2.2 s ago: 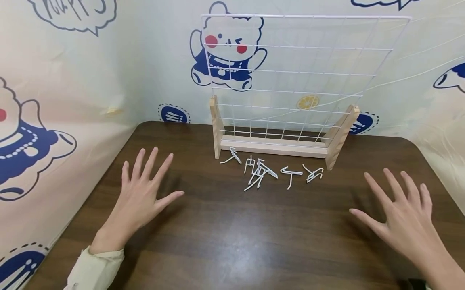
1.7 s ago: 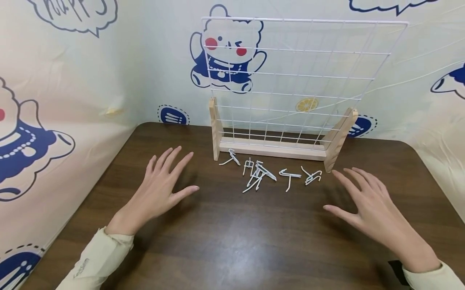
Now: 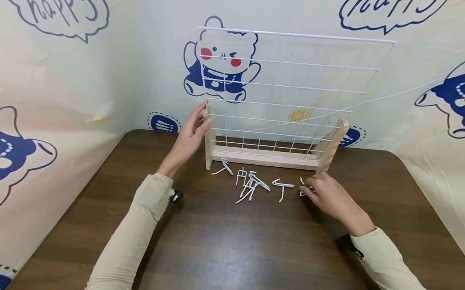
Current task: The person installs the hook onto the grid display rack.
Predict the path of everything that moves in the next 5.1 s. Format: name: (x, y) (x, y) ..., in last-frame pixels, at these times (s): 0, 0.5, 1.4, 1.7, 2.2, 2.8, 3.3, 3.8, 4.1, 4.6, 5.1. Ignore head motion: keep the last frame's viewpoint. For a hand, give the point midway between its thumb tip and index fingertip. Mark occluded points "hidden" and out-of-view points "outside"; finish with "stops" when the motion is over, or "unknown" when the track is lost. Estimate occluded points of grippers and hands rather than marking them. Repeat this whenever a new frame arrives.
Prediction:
white metal hook: (304, 188) (309, 198) (315, 185) (313, 183) (312, 184) (312, 184) (319, 172) (329, 151) (335, 139) (349, 123) (359, 106)
right hand: (296, 189) (298, 194) (308, 182) (306, 181) (303, 180) (304, 180) (313, 169) (326, 149) (336, 138) (353, 119) (365, 102)

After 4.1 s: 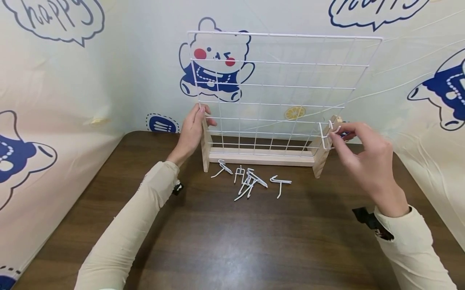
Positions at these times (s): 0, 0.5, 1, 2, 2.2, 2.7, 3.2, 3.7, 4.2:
white metal hook: (328, 135) (341, 118) (350, 101) (360, 70) (356, 73) (348, 80) stops
right hand: (329, 133) (344, 114) (355, 97) (365, 62) (359, 67) (345, 97) (323, 130) (305, 146) (289, 167)

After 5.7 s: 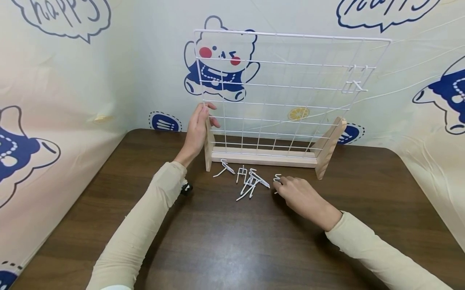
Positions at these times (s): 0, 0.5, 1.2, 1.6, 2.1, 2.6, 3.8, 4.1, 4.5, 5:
white metal hook: (278, 182) (277, 182) (279, 180) (278, 176) (281, 174) (283, 171) (278, 149) (280, 142) (281, 130) (285, 116)
right hand: (277, 189) (276, 184) (278, 184) (276, 182) (276, 179) (277, 175) (279, 147) (278, 140) (275, 132) (277, 121)

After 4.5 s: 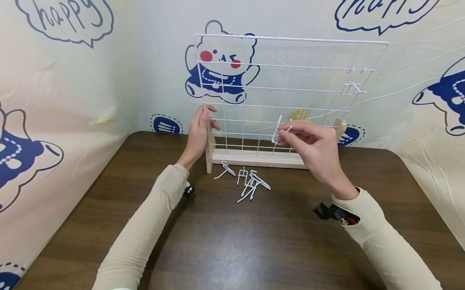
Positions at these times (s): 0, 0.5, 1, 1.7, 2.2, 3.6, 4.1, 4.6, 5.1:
white metal hook: (280, 131) (285, 118) (284, 104) (283, 83) (285, 75) (285, 80) stops
right hand: (275, 134) (277, 123) (274, 109) (272, 86) (273, 77) (269, 135) (262, 151) (253, 167) (247, 184)

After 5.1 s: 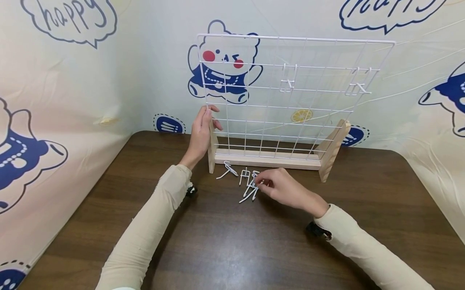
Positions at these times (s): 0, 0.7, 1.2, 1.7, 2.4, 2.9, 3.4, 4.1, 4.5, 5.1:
white metal hook: (258, 179) (260, 180) (260, 180) (267, 179) (277, 179) (278, 174) (274, 167) (261, 157) (251, 150) (244, 136)
right hand: (250, 185) (253, 189) (253, 191) (259, 186) (265, 182) (266, 176) (263, 170) (250, 161) (240, 154) (232, 140)

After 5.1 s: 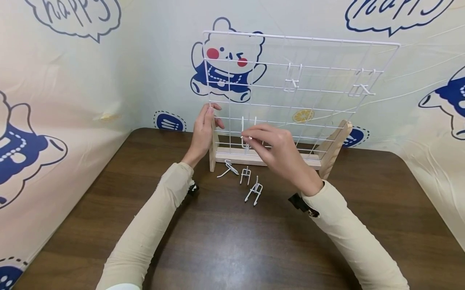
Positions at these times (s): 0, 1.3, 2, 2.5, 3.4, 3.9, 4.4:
white metal hook: (248, 135) (240, 83) (243, 79) stops
right hand: (236, 138) (230, 89) (229, 84) (235, 102) (244, 133) (247, 151) (247, 169)

